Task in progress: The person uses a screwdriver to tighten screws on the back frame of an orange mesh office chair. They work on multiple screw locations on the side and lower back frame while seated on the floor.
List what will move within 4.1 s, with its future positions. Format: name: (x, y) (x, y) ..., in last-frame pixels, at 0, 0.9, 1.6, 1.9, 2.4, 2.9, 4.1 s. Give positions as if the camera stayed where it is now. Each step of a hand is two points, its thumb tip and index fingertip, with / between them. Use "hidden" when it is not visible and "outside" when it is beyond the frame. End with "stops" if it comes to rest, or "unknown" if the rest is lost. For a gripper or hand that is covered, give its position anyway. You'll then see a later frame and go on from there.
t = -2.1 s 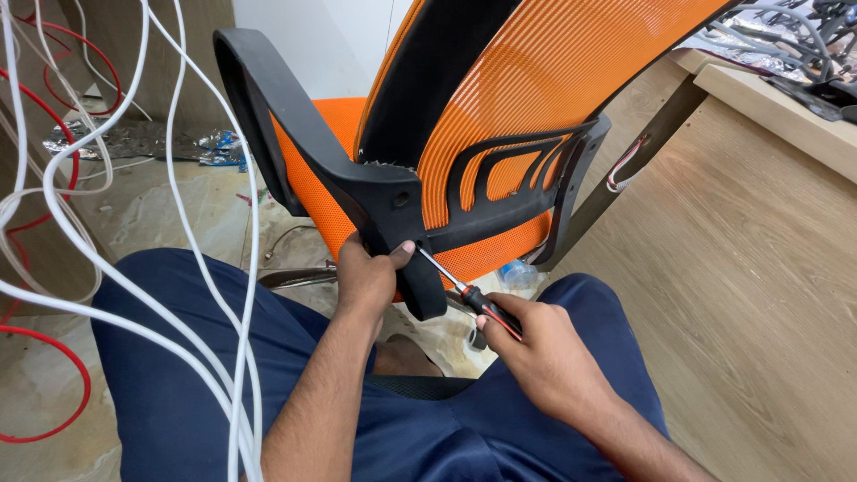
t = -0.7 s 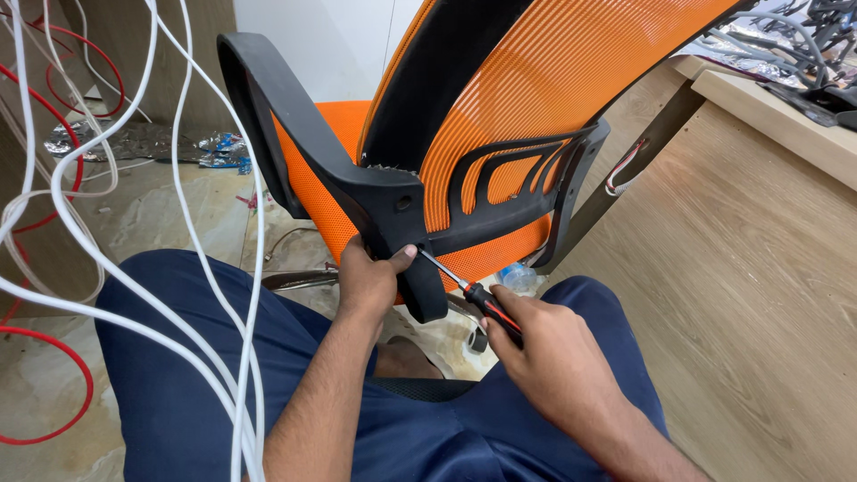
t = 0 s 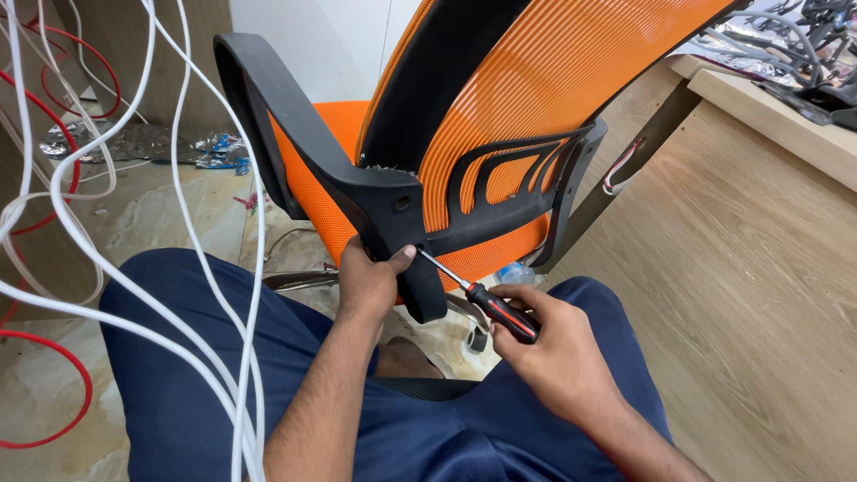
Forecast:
orange mesh office chair: (461, 145) (456, 144) (463, 144) (463, 142) (464, 138) stops
left hand: (410, 249)/(389, 232) (407, 228)/(305, 204) (414, 178)/(360, 90) (416, 192)/(360, 93) (413, 193)/(357, 96) (412, 187)/(356, 91) (413, 192)/(358, 100)
right hand: (497, 327)/(495, 292) (482, 330)/(485, 304) (478, 321)/(479, 314) (490, 310)/(482, 331) (486, 318)/(486, 293) (497, 293)/(484, 309) (488, 329)/(485, 311)

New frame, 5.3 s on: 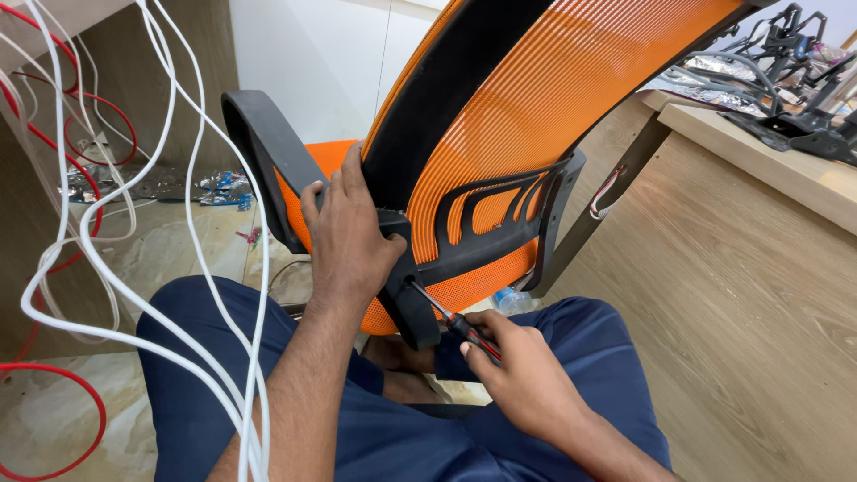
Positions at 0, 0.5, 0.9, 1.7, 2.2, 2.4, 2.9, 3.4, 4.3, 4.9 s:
black and red screwdriver: (458, 321) (464, 326) (475, 308) (447, 292) stops
right hand: (466, 347)/(469, 326) (483, 338)/(466, 335) (505, 324)/(484, 312) (463, 326)/(458, 281) (463, 326)/(462, 286) (463, 327)/(465, 286) (466, 325)/(464, 288) (464, 323)/(463, 287) (476, 302)/(468, 329) (473, 301)/(457, 315)

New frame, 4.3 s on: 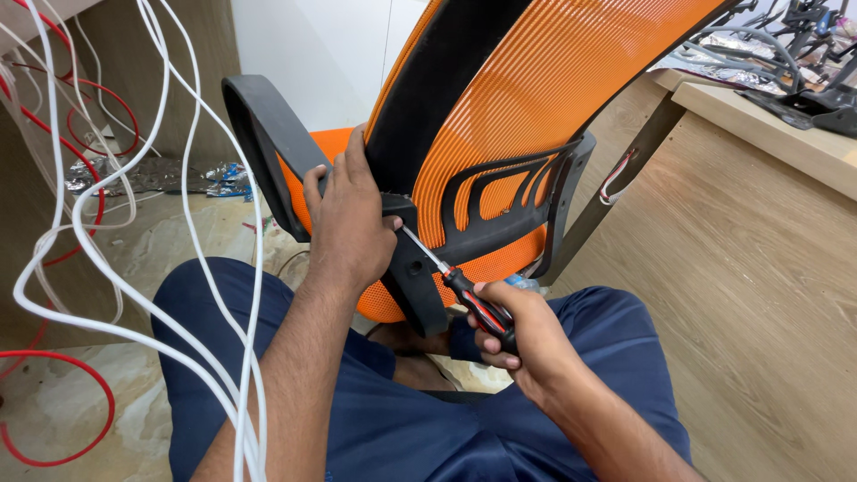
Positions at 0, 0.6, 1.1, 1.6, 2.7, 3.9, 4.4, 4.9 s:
black and red screwdriver: (455, 278) (453, 275) (454, 283) (477, 295) (514, 286) (599, 259) (596, 258) (600, 249)
orange mesh office chair: (458, 161) (456, 158) (457, 161) (457, 158) (438, 148) (434, 144) stops
left hand: (387, 222)/(355, 127) (389, 223)/(355, 130) (391, 225)/(356, 131) (397, 224)/(356, 125) (356, 210)/(307, 103) (475, 209)/(485, 160) (470, 230)/(489, 170) (474, 230)/(487, 178)
right hand: (482, 284)/(475, 312) (479, 284)/(463, 298) (486, 291)/(464, 302) (503, 309)/(482, 304) (529, 307)/(514, 295) (606, 279)/(602, 268) (603, 279)/(602, 267) (618, 268)/(604, 268)

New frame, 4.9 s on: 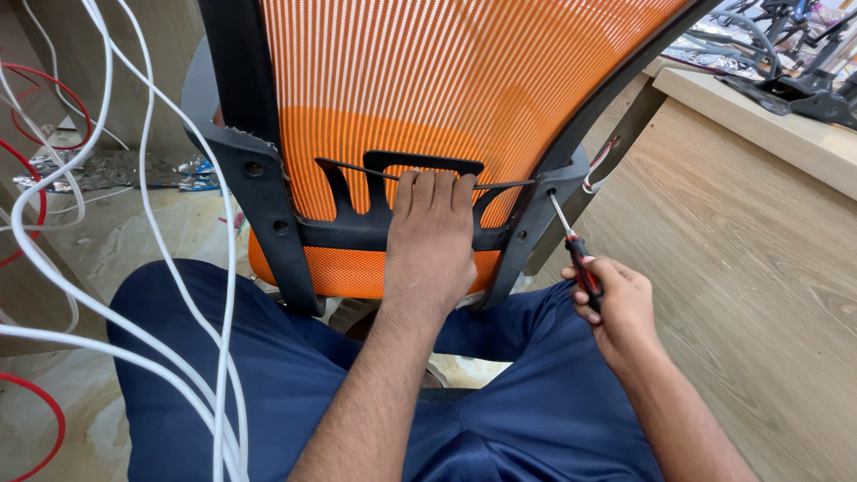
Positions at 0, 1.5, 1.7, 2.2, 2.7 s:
black and red screwdriver: (574, 245) (560, 279) (551, 293) (545, 306) (542, 303)
orange mesh office chair: (399, 145) (391, 147) (387, 152) stops
right hand: (592, 263)/(578, 264) (570, 293)/(559, 291) (561, 310)/(549, 302) (549, 324)/(545, 311) (544, 324)/(543, 306)

